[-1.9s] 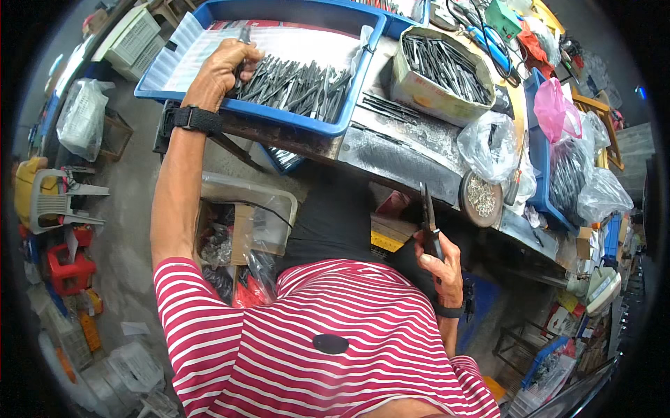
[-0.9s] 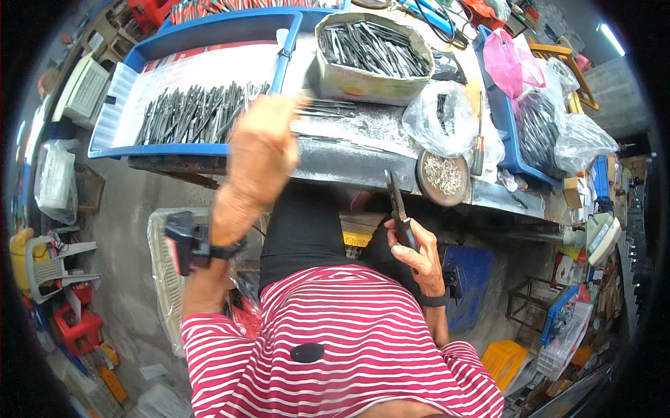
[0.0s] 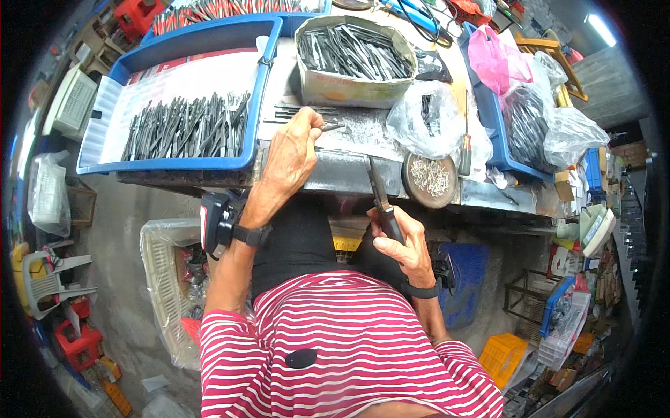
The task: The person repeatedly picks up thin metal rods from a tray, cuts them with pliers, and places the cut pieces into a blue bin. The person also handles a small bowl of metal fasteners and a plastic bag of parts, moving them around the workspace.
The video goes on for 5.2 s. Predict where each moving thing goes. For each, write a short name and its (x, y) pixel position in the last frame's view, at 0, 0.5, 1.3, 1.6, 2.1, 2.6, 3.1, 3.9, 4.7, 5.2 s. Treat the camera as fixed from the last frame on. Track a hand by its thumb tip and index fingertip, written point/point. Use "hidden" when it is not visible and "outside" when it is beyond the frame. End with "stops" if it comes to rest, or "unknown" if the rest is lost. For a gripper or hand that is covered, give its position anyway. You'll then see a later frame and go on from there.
black-handled needle-nose pliers: (383, 206) (387, 203) (376, 209) (378, 221) (387, 218) (385, 219) (385, 213) (379, 207) (395, 221) (387, 212)
bunch of thin dark metal rods: (317, 131) (352, 171) (348, 189) (355, 184) (339, 164) (311, 137) (318, 133) (343, 183) (361, 190) (308, 123)
left hand: (316, 129)/(317, 125) (356, 173)/(354, 164) (342, 174)/(345, 169) (354, 177)/(351, 174) (340, 169)/(347, 154) (322, 150)/(321, 138) (328, 137)/(323, 129) (348, 168)/(350, 164) (366, 190)/(378, 173) (302, 114)/(303, 106)
right hand: (373, 241)/(372, 214) (370, 235)/(386, 201) (370, 229)/(387, 202) (365, 253)/(369, 227) (396, 252)/(375, 237) (387, 249)/(372, 232) (379, 245)/(372, 225) (370, 227)/(391, 201) (407, 255)/(377, 241) (392, 244)/(374, 228)

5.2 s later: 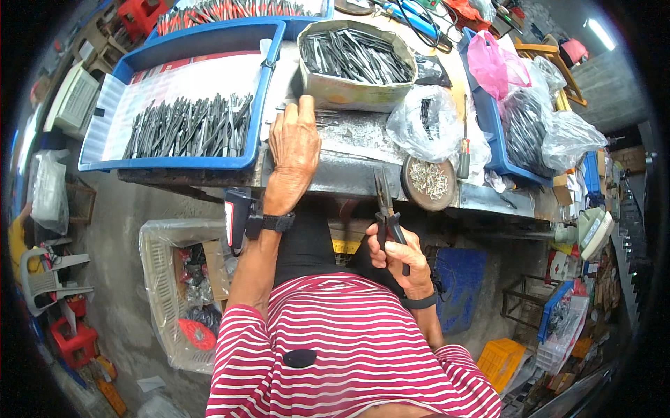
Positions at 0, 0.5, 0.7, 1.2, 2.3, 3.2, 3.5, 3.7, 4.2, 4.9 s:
black-handled needle-nose pliers: (386, 214) (387, 216) (387, 217) (385, 216) (390, 217) (381, 219) (383, 230) (395, 235) (388, 223) (389, 217)
bunch of thin dark metal rods: (309, 125) (305, 122) (310, 131) (317, 133) (343, 184) (341, 197) (356, 204) (368, 218) (322, 139) (326, 124)
left hand: (303, 116)/(305, 108) (298, 126)/(303, 111) (305, 135)/(313, 122) (320, 137)/(319, 130) (356, 176)/(358, 180) (351, 186)/(353, 186) (364, 191)/(361, 182) (365, 208)/(377, 186) (320, 134)/(328, 123) (325, 132)/(327, 120)

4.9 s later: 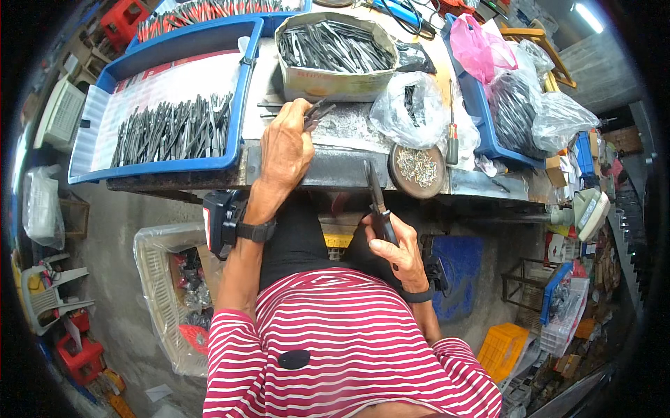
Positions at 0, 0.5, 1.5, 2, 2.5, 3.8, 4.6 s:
black-handled needle-nose pliers: (378, 208) (378, 208) (386, 225) (385, 214) (375, 215) (377, 206) (375, 208)
bunch of thin dark metal rods: (309, 117) (329, 165) (363, 207) (308, 137) (295, 111) (332, 182) (330, 192)
left hand: (308, 125)/(309, 113) (345, 163)/(351, 159) (358, 193)/(364, 174) (308, 130)/(316, 120) (291, 119)/(291, 103) (346, 171)/(352, 169) (344, 179)/(343, 179)
right hand: (372, 244)/(368, 221) (363, 237)/(382, 205) (386, 259)/(371, 240) (394, 244)/(369, 229) (378, 246)/(363, 230) (368, 231)/(387, 203) (369, 230)/(388, 202)

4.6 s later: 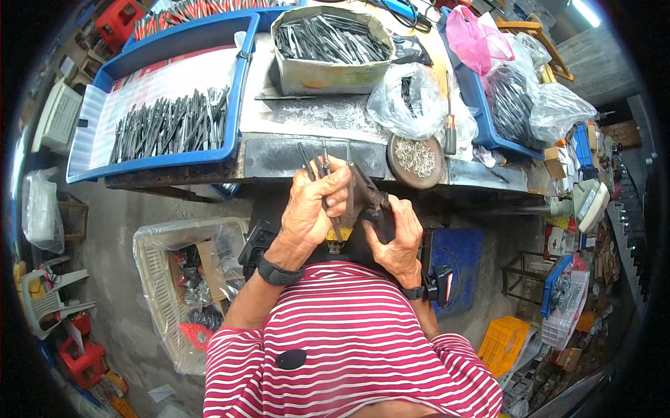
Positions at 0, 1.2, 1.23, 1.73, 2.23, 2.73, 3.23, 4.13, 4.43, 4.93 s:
black-handled needle-nose pliers: (374, 199) (385, 206) (384, 205) (388, 204) (386, 206) (382, 207) (378, 207) (385, 199) (381, 196) (374, 201)
bunch of thin dark metal rods: (329, 183) (311, 102) (312, 105) (300, 130) (162, 105) (170, 124) hidden hidden hidden hidden
single thin dark metal rod: (286, 97) (286, 97) (286, 97) (286, 97) (286, 97) (286, 97) (275, 97) (341, 144) (348, 163) (346, 176)
left hand: (343, 170)/(341, 169) (329, 103)/(328, 100) (329, 103)/(329, 99) (316, 119)/(321, 117) (173, 95)/(178, 87) (179, 112)/(168, 92) (279, 103)/(275, 86) (339, 146)/(342, 139) (345, 153)/(349, 150) (341, 162)/(348, 160)
right hand: (368, 221)/(387, 193) (398, 235)/(370, 220) (396, 235)/(370, 220) (399, 231)/(374, 217) (392, 230)/(373, 216) (385, 234)/(368, 219) (380, 238)/(365, 221) (370, 233)/(378, 206) (367, 226)/(388, 192) (369, 220)/(389, 191)

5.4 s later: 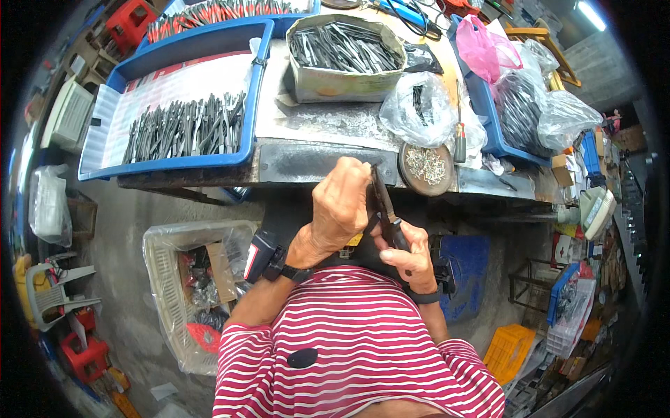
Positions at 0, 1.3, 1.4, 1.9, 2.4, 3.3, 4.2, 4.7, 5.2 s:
black-handled needle-nose pliers: (389, 218) (390, 215) (391, 213) (396, 213) (437, 198) (488, 162) (497, 165) stops
screwdriver with red and black handle: (461, 130) (461, 130) (461, 130) (461, 130) (461, 130) (461, 130) (459, 128) (503, 145) (469, 164)
single thin dark metal rod: (368, 188) (189, 121) (188, 123) (190, 118) hidden hidden hidden hidden hidden
left hand: (367, 176)/(369, 166) (194, 112)/(192, 107) (195, 120)/(191, 111) (199, 115)/(194, 104) (227, 110)/(232, 93) (321, 134)/(329, 128) (338, 138)/(341, 136) (334, 141)/(339, 137) (392, 163)/(395, 152)
right hand: (383, 255)/(376, 232) (396, 245)/(378, 225) (397, 243)/(379, 225) (392, 242)/(377, 225) (422, 228)/(413, 209) (471, 166)/(487, 159) (453, 136)/(467, 119) (504, 153)/(495, 145) (455, 169)/(458, 170)

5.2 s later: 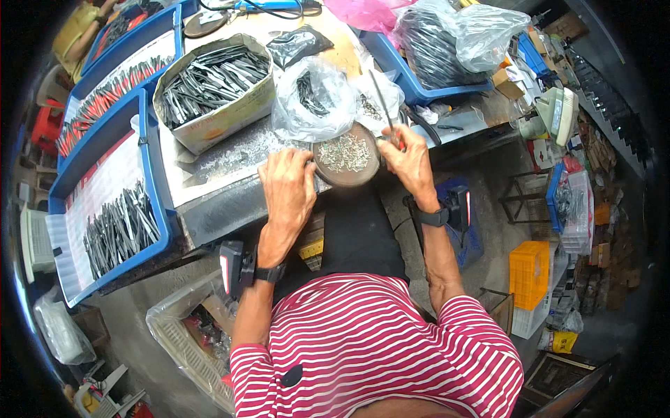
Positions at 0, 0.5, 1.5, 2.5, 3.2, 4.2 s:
screwdriver with red and black handle: (393, 131) (397, 153) (413, 164) (402, 162) (402, 158) (385, 106)
round brown dish of small fasteners: (345, 155) (349, 158) (354, 168) (344, 171) (349, 160) (345, 154)
left hand: (311, 167)/(309, 155) (318, 160)/(313, 138) (323, 174)/(315, 156) (315, 181)/(307, 165) (317, 163)/(311, 145) (309, 135)/(307, 129)
right hand: (381, 140)/(386, 138) (377, 160)/(378, 155) (388, 167)/(385, 158) (378, 164)/(378, 155) (379, 159)/(379, 154) (373, 111)/(378, 104)

